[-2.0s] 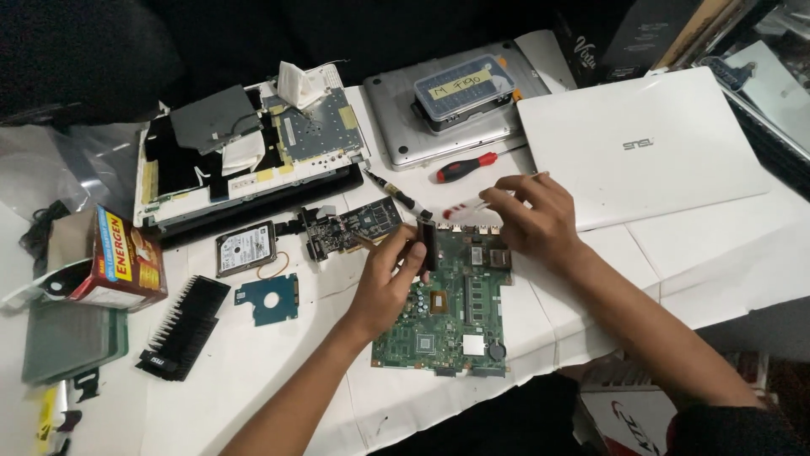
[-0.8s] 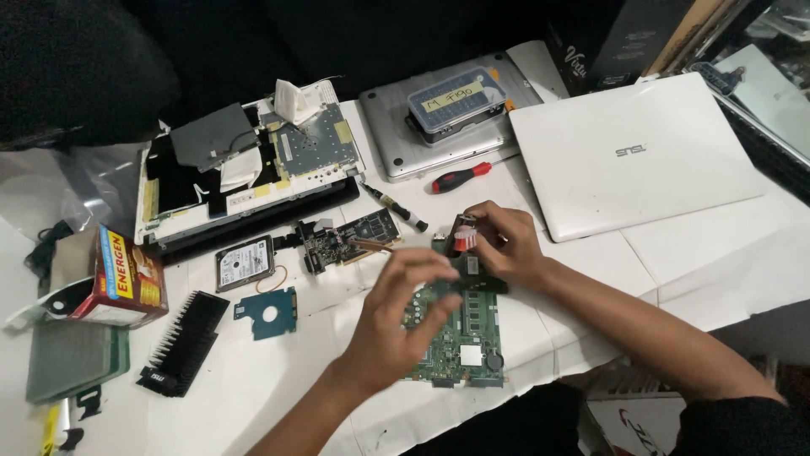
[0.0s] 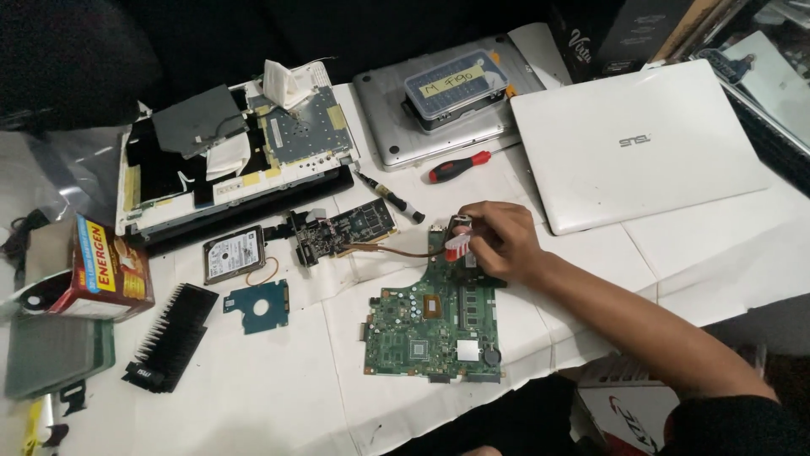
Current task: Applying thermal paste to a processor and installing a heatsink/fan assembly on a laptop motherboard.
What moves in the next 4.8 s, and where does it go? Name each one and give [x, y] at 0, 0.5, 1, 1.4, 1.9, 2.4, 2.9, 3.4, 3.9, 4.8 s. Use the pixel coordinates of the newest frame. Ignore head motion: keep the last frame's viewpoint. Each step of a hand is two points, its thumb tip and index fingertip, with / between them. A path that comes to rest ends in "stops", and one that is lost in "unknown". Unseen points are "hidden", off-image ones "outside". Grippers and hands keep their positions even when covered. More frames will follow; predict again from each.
heatsink with copper heat pipe: [420, 255] [421, 269] [420, 274] [410, 258] [415, 261] [417, 266] [422, 261] [415, 261] [432, 275] [420, 289]
clear toothbrush with red bristles: [461, 242] [502, 178] [484, 198] [485, 208] [448, 258] [453, 248] [458, 230] [459, 227] [458, 217] [475, 268]
right hand: [467, 229]/[460, 218] [474, 210]/[468, 219] [485, 214]/[470, 201] [499, 223]/[484, 206] [477, 249]/[457, 240] [481, 246]/[460, 238] [483, 239]/[467, 228] [486, 236]/[466, 230] [486, 231]/[470, 219] [473, 278]/[462, 244]

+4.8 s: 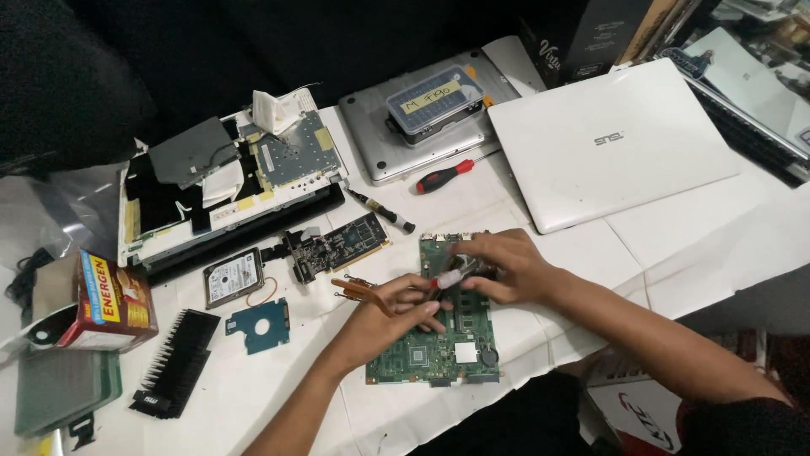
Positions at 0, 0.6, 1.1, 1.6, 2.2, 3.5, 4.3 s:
heatsink with copper heat pipe: [411, 296] [405, 288] [404, 266] [385, 272] [387, 270] [384, 265] [391, 289]
clear toothbrush with red bristles: [462, 272] [460, 295] [445, 254] [433, 228] [438, 214] [432, 227] [425, 249]
left hand: [437, 309]/[442, 294] [426, 312]/[435, 299] [404, 279]/[409, 255] [392, 280]/[389, 255] [385, 263]/[404, 247] [387, 262]/[404, 260] [375, 262]/[391, 246]
right hand: [461, 282]/[448, 250] [460, 285]/[457, 277] [463, 256]/[453, 250] [455, 235]/[434, 222] [458, 229]/[438, 215] [455, 225]/[440, 216] [454, 241]/[436, 238]

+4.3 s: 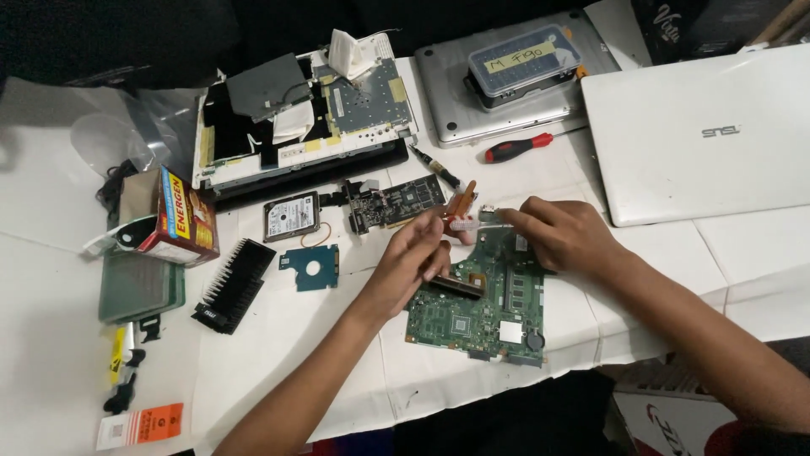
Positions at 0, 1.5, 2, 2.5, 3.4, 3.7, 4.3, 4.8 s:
heatsink with copper heat pipe: [447, 260] [452, 276] [454, 281] [454, 275] [471, 235] [476, 210] stops
clear toothbrush with red bristles: [489, 224] [494, 207] [495, 214] [512, 187] [512, 226] [534, 208] [532, 209] [528, 211]
left hand: [436, 229]/[453, 215] [454, 238]/[453, 225] [453, 238]/[458, 225] [452, 236]/[455, 226] [444, 231]/[451, 228] [392, 216]/[415, 202] [408, 249]/[419, 274] [411, 258]/[420, 276]
right hand: [522, 221]/[504, 214] [524, 216]/[504, 208] [530, 215]/[509, 208] [537, 200]/[524, 188] [526, 222]/[523, 217] [543, 201]/[540, 197] stops

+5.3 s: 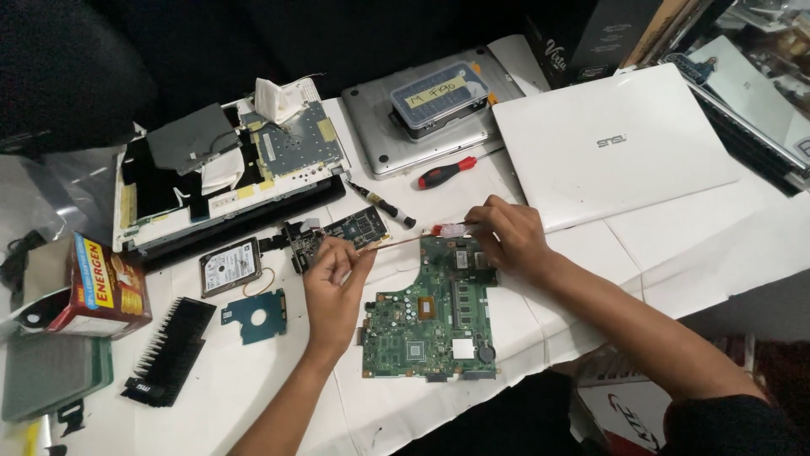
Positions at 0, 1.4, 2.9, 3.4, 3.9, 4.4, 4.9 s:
heatsink with copper heat pipe: [409, 239] [408, 245] [393, 263] [399, 273] [411, 279] stops
clear toothbrush with red bristles: [461, 229] [460, 234] [443, 223] [417, 254] [435, 231] [440, 218] [442, 207]
left hand: [368, 253]/[340, 278] [370, 254]/[354, 245] [393, 261]/[406, 240] [398, 264]/[400, 229] [401, 268]/[402, 236] stops
right hand: [471, 218]/[466, 218] [470, 223]/[465, 223] [458, 239]/[452, 216] [446, 249]/[430, 234] [452, 236]/[436, 233] [461, 211]/[443, 213] [461, 204]/[450, 209]

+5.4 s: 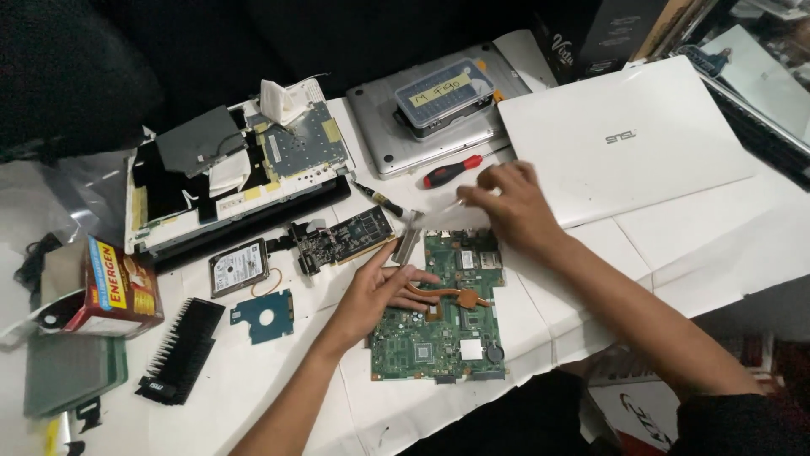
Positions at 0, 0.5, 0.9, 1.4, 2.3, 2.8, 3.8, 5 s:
heatsink with copper heat pipe: [414, 282] [416, 283] [413, 282] [413, 283] [384, 267] [405, 264] [404, 258] [407, 263]
clear toothbrush with red bristles: [448, 209] [442, 233] [453, 204] [450, 209] [465, 212] [446, 271] [444, 253] [452, 231]
left hand: [412, 270]/[406, 237] [414, 271]/[412, 235] [410, 270]/[408, 233] [412, 273]/[413, 236] [389, 276]/[391, 250] [407, 281]/[412, 260] [409, 265]/[417, 261] [409, 266]/[418, 272]
right hand: [471, 207]/[455, 210] [459, 225]/[450, 226] [473, 202]/[462, 204] [469, 210]/[456, 211] [478, 209]/[466, 200] [458, 260]/[452, 258] [462, 231]/[448, 230] [463, 223]/[450, 220]

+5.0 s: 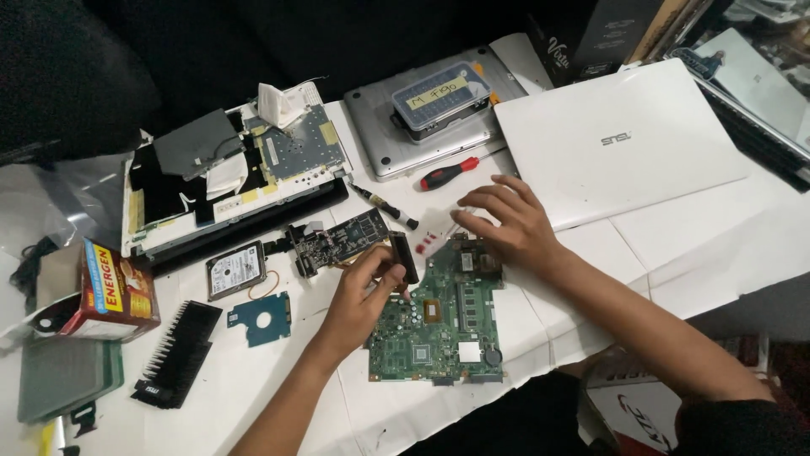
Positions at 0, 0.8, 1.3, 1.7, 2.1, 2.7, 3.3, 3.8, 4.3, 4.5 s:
clear toothbrush with red bristles: [447, 231] [436, 248] [438, 252] [430, 254] [445, 216] [430, 225] [428, 235] [417, 269] [415, 279] [430, 242]
left hand: [404, 266]/[413, 273] [409, 271]/[415, 275] [409, 267]/[415, 272] [414, 271]/[417, 274] [410, 264]/[416, 263] [407, 293]/[400, 261] [398, 289]/[390, 252] [405, 295]/[399, 260] [408, 304]/[400, 265] [409, 301]/[400, 262]
right hand: [458, 223]/[445, 220] [449, 229]/[440, 225] [454, 228]/[441, 226] [450, 228]/[436, 228] [466, 214]/[450, 212] [461, 226]/[440, 217] [458, 239]/[431, 233] [458, 252]/[429, 250] [455, 256]/[426, 251] [462, 243]/[433, 232]

